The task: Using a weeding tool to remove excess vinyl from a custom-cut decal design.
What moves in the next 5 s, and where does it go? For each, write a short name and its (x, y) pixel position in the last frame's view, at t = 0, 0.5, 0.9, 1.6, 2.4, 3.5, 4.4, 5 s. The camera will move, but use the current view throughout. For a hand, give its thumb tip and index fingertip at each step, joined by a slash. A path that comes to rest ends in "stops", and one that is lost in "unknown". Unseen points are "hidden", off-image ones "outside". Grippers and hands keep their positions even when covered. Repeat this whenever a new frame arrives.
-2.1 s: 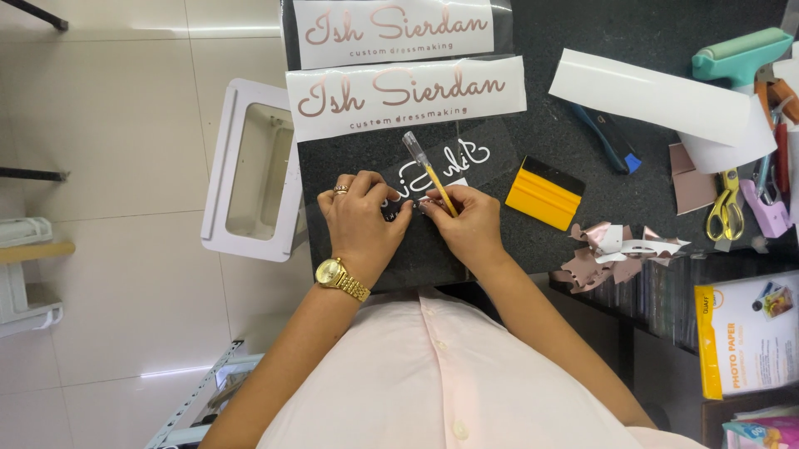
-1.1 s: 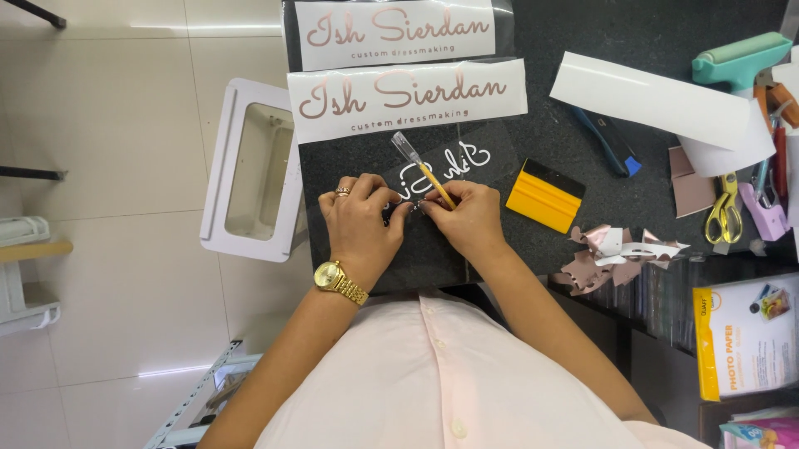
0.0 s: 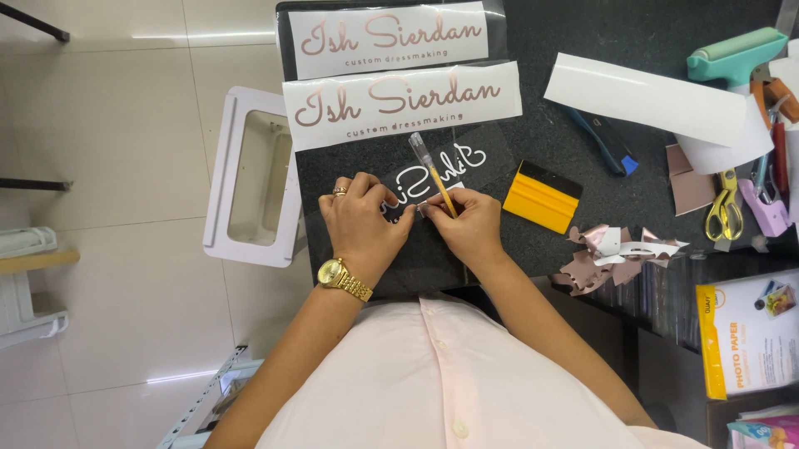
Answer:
left hand: (408, 208)/(394, 206) (409, 208)/(393, 206) (409, 210)/(395, 205) (416, 211)/(407, 208) (414, 209)/(409, 204) (412, 210)/(411, 208) stops

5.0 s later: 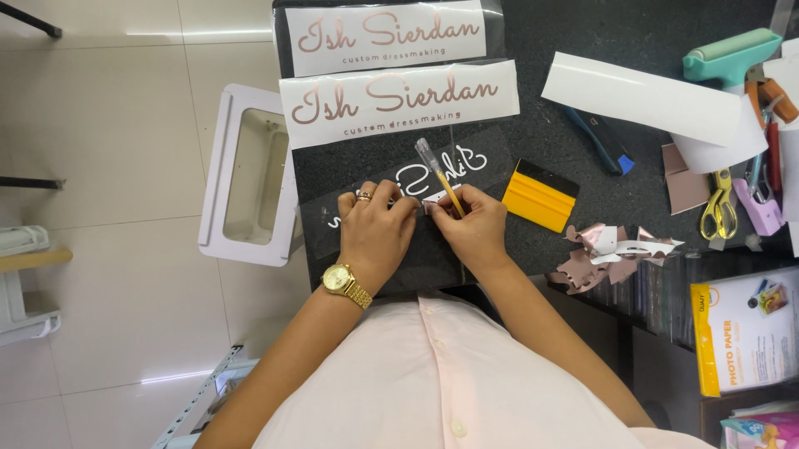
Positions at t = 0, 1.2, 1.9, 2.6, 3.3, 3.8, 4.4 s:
yellow weeding tool with clear cap: (442, 177) (453, 172) (444, 174) (444, 165) (458, 157) (462, 155) (469, 157)
right hand: (433, 207)/(440, 203) (443, 204)/(447, 196) (436, 210)/(440, 199) (440, 203)/(441, 193) (441, 202)/(448, 193) (443, 199)/(449, 191) (445, 197)/(450, 187)

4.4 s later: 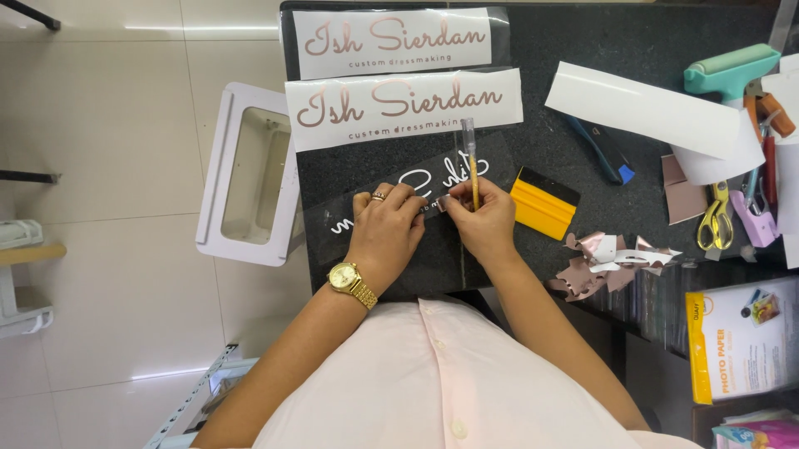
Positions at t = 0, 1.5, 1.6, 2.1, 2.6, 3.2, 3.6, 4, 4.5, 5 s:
yellow weeding tool with clear cap: (472, 163) (471, 173) (469, 169) (471, 170) (460, 171) (453, 168) (452, 168) (443, 177) (445, 175) (457, 171)

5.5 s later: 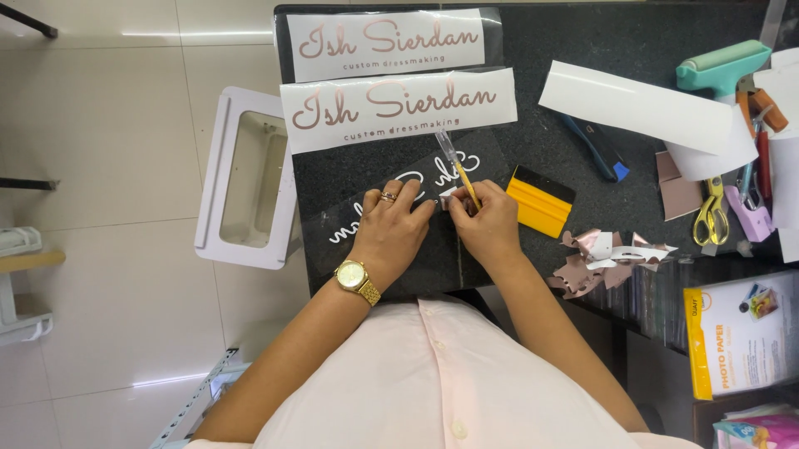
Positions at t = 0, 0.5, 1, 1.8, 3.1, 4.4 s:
yellow weeding tool with clear cap: (459, 168) (451, 168) (447, 170) (454, 172) (443, 175) (454, 193)

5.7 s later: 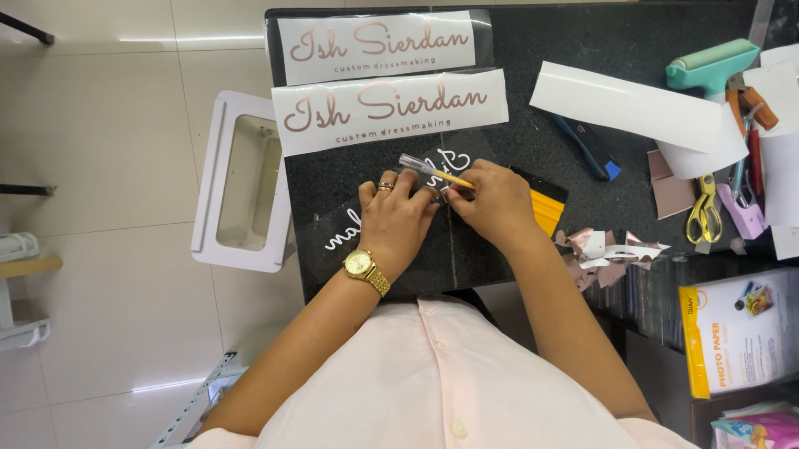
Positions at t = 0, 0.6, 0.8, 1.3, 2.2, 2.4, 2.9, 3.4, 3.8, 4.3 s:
yellow weeding tool with clear cap: (438, 173) (438, 170) (437, 169) (436, 169) (455, 167) (456, 170) (458, 170) (455, 168) (453, 164) (439, 169)

